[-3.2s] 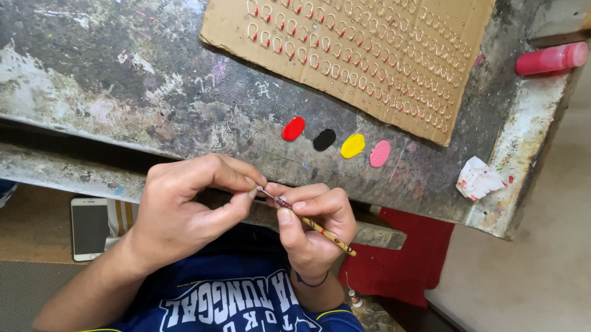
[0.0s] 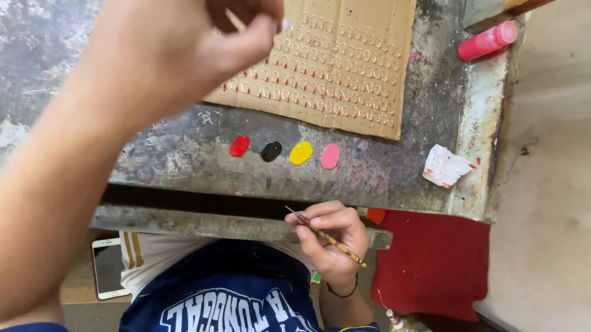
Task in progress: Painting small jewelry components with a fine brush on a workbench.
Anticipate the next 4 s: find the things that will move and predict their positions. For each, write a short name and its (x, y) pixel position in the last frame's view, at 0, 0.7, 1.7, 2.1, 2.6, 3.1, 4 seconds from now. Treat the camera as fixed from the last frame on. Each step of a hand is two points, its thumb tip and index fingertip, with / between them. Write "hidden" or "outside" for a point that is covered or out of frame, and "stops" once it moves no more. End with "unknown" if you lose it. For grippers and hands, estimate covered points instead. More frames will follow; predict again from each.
fine paintbrush with yellow patterned handle: (327, 237) (437, 194) (316, 182) (316, 181) (330, 205) (258, 247) (253, 243)
tiny white jewelry piece: (286, 25) (208, 211) (202, 213) (203, 213) (196, 219) stops
left hand: (253, 55)/(263, 60) (201, 210)/(207, 210) (198, 212)/(195, 217) (196, 214)/(197, 218) (192, 217)/(185, 224) stops
right hand: (301, 227)/(317, 227) (434, 182)/(439, 183) (300, 170)/(298, 168) (300, 170)/(299, 168) (311, 191)/(321, 191) (232, 236)/(247, 237) (226, 234)/(242, 233)

